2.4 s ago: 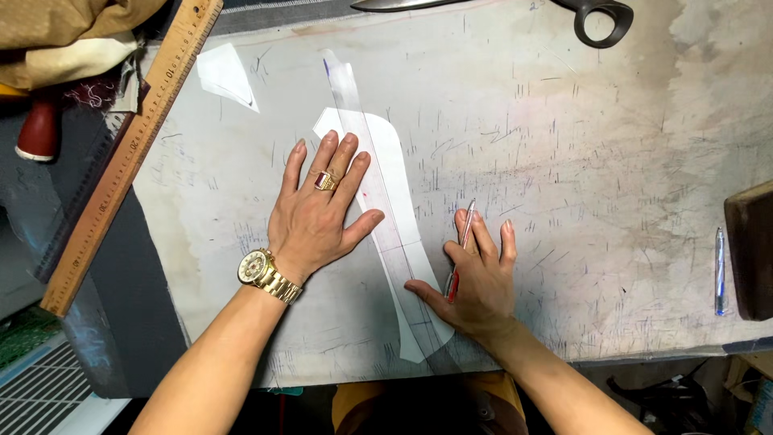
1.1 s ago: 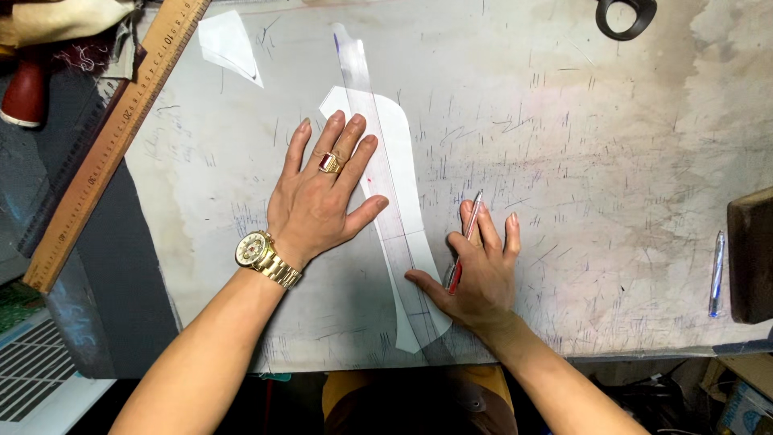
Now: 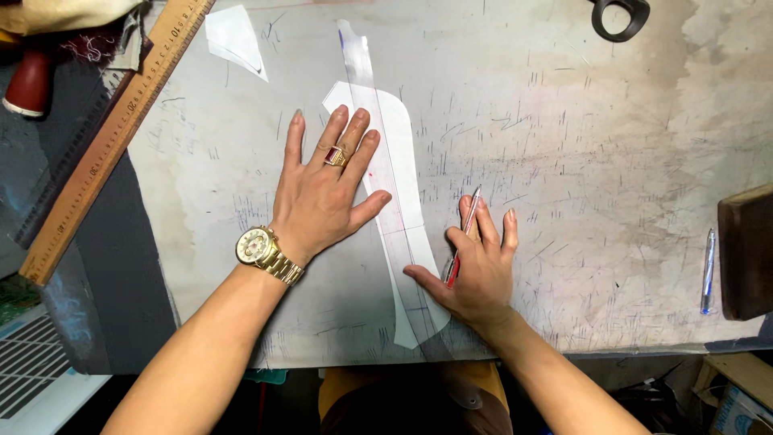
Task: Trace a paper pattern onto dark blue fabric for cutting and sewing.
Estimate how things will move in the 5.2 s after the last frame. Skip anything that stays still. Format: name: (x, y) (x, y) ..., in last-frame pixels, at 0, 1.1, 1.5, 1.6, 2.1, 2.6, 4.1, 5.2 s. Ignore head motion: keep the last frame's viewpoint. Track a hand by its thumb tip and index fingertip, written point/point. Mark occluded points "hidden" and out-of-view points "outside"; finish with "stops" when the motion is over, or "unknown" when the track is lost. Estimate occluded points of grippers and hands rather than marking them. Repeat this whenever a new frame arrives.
clear curved ruler: (386, 203) (386, 205) (385, 204) (388, 206) (386, 203) (386, 203) (387, 210) (391, 252)
red pen: (461, 237) (447, 170) (440, 197) (436, 171) (438, 199) (444, 261) (423, 51) (525, 310)
left hand: (394, 196)/(378, 133) (394, 227)/(372, 136) (393, 228)/(372, 137) (392, 229)/(371, 138) (390, 228)/(370, 137) (390, 228)/(371, 137) (395, 224)/(373, 132) (406, 318)/(403, 320)
right hand: (407, 267)/(446, 233) (423, 178)/(419, 168) (421, 201)/(406, 198) (419, 184)/(402, 177) (422, 204)/(409, 197) (427, 253)/(417, 248) (399, 64)/(391, 75) (496, 305)/(502, 305)

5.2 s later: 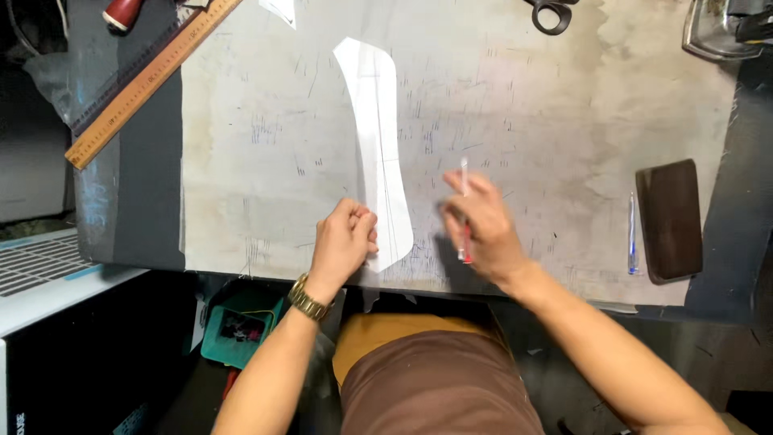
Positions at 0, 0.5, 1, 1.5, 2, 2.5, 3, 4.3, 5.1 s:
red pen: (465, 211) (435, 244) (434, 255) stops
left hand: (373, 221)/(370, 225) (385, 230)/(381, 196) (384, 227)/(380, 190) stops
right hand: (444, 209)/(447, 204) (414, 248)/(420, 235) (413, 256)/(421, 246) (392, 274)/(420, 247) stops

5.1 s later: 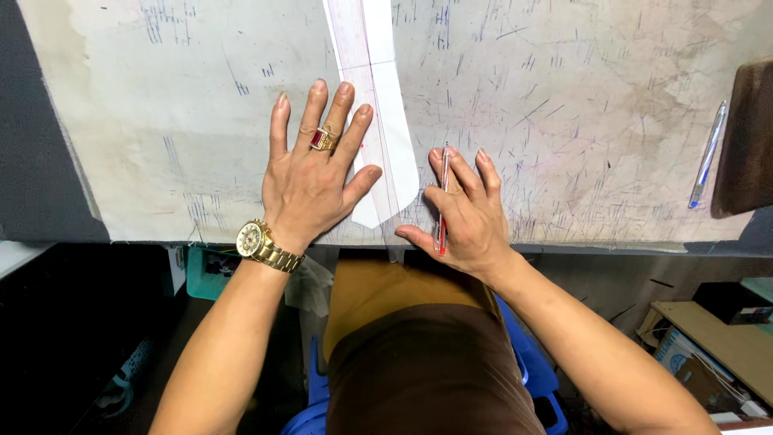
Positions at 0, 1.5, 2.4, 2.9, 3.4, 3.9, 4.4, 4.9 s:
clear curved ruler: (355, 62) (355, 62) (347, 4) (347, 2) (346, 1) (348, 4) (346, 7) (346, 12)
red pen: (443, 199) (443, 200) (444, 200) (443, 205) (476, 142) (429, 137) (431, 193) (436, 171)
left hand: (382, 163)/(370, 105) (381, 164)/(370, 105) (390, 172)/(373, 103) (400, 204)/(374, 111) (395, 201)/(370, 109) stops
right hand: (395, 228)/(427, 194) (395, 228)/(427, 194) (398, 227)/(425, 192) (399, 232)/(424, 195) (447, 138)/(440, 121) (408, 138)/(400, 132) (411, 193)/(403, 185) (415, 171)/(403, 167)

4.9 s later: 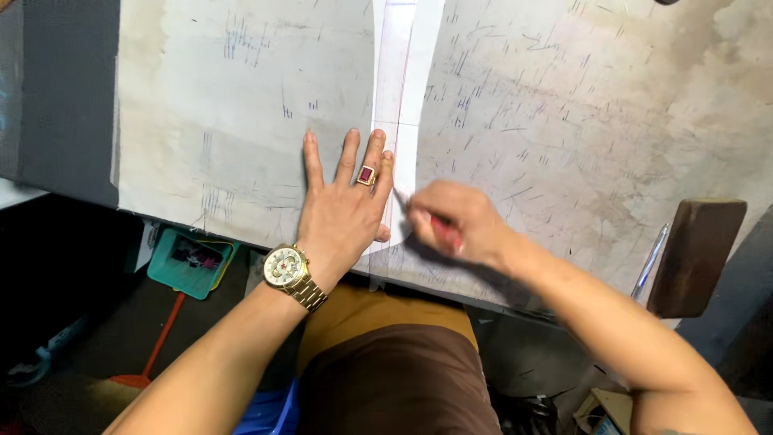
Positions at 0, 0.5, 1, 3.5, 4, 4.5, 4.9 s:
clear curved ruler: (390, 80) (386, 77) (357, 80) (313, 64) stops
red pen: (430, 222) (445, 88) (469, 310) (472, 138) (488, 144) outside outside
left hand: (384, 235)/(387, 156) (387, 237)/(387, 154) (354, 238)/(351, 161) unknown
right hand: (412, 218)/(403, 211) (418, 107)/(417, 119) (441, 301)/(435, 293) (455, 136)/(468, 125) (474, 135)/(483, 119) outside outside

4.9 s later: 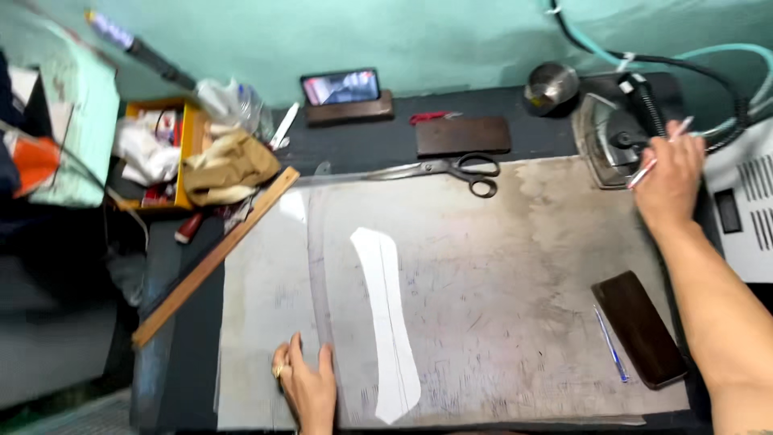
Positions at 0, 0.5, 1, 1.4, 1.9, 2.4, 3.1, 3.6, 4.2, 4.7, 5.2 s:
white collar pattern piece: (388, 321) (388, 304) (451, 268) (454, 262) (454, 262) (454, 262) (454, 262) (454, 262) (454, 262) (454, 262) (441, 259)
clear curved ruler: (318, 290) (317, 288) (321, 281) (317, 352) (121, 345) (157, 314) (172, 249) (163, 305) stops
red pen: (659, 153) (394, 310) (460, 269) (358, 300) (196, 266) (176, 236) (177, 209) (338, 241) (374, 225) (347, 183) (347, 183)
wooden ruler: (216, 256) (216, 256) (216, 256) (216, 256) (213, 255) (244, 281) (244, 281) (214, 275) (244, 272) (240, 264) (218, 282)
clear straight ruler with dark markings: (195, 261) (195, 261) (195, 261) (195, 261) (207, 272) (274, 318) (274, 318) (241, 278) (246, 271) (233, 276) (205, 304)
left hand: (328, 345)/(299, 331) (330, 332)/(310, 318) (325, 372)/(329, 363) outside/(313, 425) (99, 414)/(101, 393) (125, 354)/(136, 339) (161, 260)/(160, 252) (207, 326)/(211, 320) (257, 306)/(237, 287) (226, 321)/(210, 312) (283, 294)/(274, 276)
right hand: (649, 152)/(651, 142) (381, 312)/(384, 299) (443, 270)/(446, 257) (326, 305)/(329, 304) (191, 281)/(189, 274) (155, 240)/(143, 223) (151, 204)/(166, 205) (331, 240)/(322, 231) (384, 234)/(368, 215) (378, 233)/(371, 217) (423, 290)/(431, 259)

